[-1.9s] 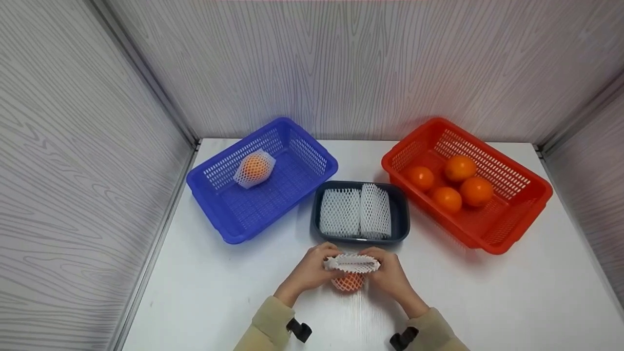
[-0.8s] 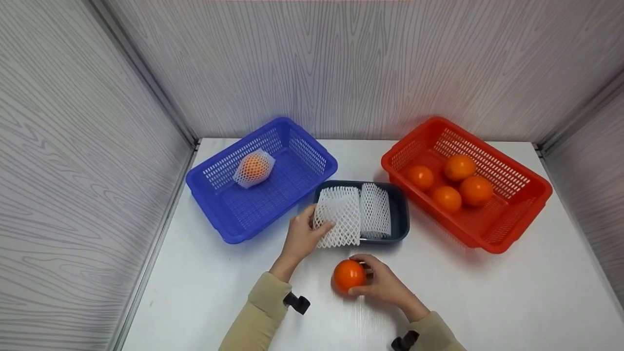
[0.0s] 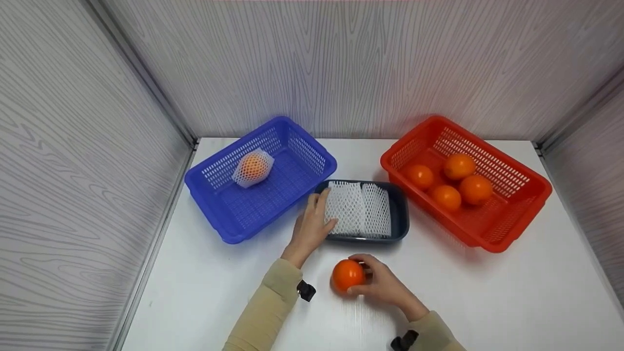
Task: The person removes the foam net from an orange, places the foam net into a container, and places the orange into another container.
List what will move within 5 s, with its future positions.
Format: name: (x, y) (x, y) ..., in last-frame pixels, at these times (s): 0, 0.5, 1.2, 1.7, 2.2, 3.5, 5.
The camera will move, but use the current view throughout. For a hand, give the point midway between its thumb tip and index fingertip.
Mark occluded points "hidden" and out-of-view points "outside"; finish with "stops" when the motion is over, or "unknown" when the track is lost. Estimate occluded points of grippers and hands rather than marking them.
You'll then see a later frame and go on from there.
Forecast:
orange: (348, 276) (348, 276) (364, 252) (404, 211) (439, 183) (458, 168) (453, 192)
left hand: (329, 198) (340, 215) (338, 213) (351, 219) (375, 224) (390, 234) (379, 233)
right hand: (345, 269) (344, 269) (360, 244) (401, 204) (438, 173) (453, 161) (444, 176)

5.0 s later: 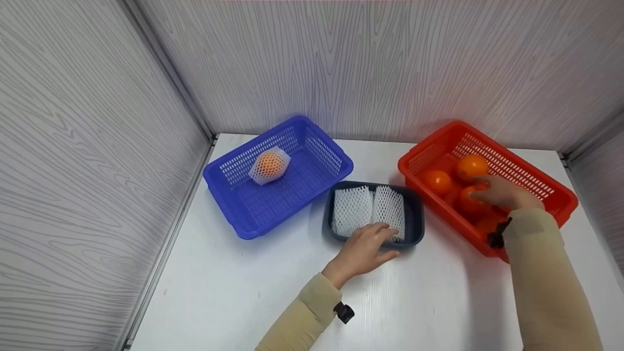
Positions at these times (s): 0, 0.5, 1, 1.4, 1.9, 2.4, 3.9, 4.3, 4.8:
orange: (270, 165) (270, 165) (270, 165) (270, 165) (270, 165) (272, 165) (269, 176) (271, 180) (272, 189)
white foam net: (270, 166) (270, 166) (270, 166) (270, 166) (270, 166) (274, 165) (269, 178) (272, 182) (272, 191)
left hand: (394, 237) (369, 220) (333, 204) (307, 192) (284, 175) (274, 166) (267, 168) (268, 170) (269, 182)
right hand: (463, 183) (447, 175) (400, 187) (363, 199) (335, 207) (321, 212) (303, 214) stops

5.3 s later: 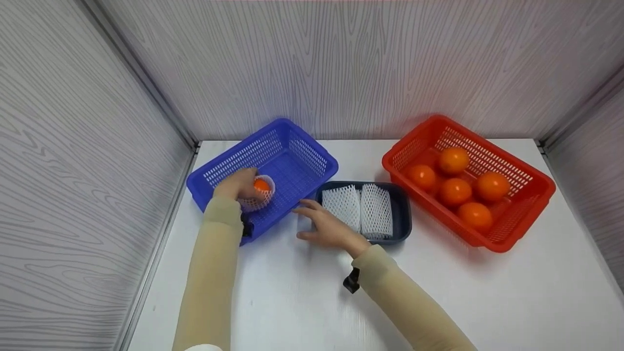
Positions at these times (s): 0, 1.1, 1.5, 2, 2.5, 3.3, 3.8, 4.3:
orange: (257, 191) (301, 203) (319, 225) (339, 247) (350, 269) (352, 270) stops
white foam net: (257, 194) (301, 206) (319, 229) (339, 252) (350, 273) stops
left hand: (259, 182) (297, 196) (316, 218) (337, 239) (349, 258) (347, 257) (346, 260) (345, 254)
right hand: (290, 218) (327, 212) (334, 228) (348, 243) (352, 258) stops

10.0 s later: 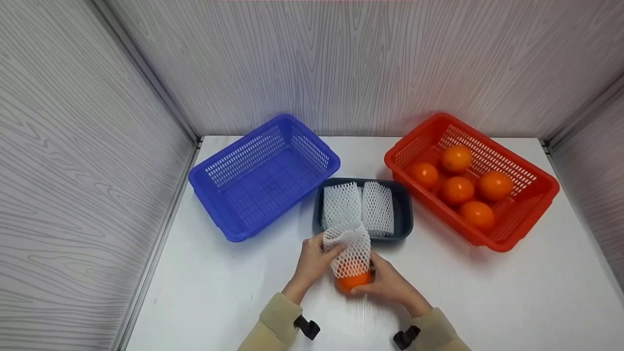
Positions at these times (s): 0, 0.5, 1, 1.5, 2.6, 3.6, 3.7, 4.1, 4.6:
orange: (353, 276) (354, 277) (354, 276) (353, 276) (356, 274) (420, 211) (428, 205) (450, 182) hidden
white foam net: (348, 251) (344, 225) (351, 210) (351, 209) stops
left hand: (340, 236) (334, 211) (338, 194) (339, 189) (353, 213) (363, 215) (366, 217) (377, 223) unknown
right hand: (349, 260) (348, 269) (348, 269) (348, 269) (351, 266) (416, 203) (424, 196) (446, 171) unknown

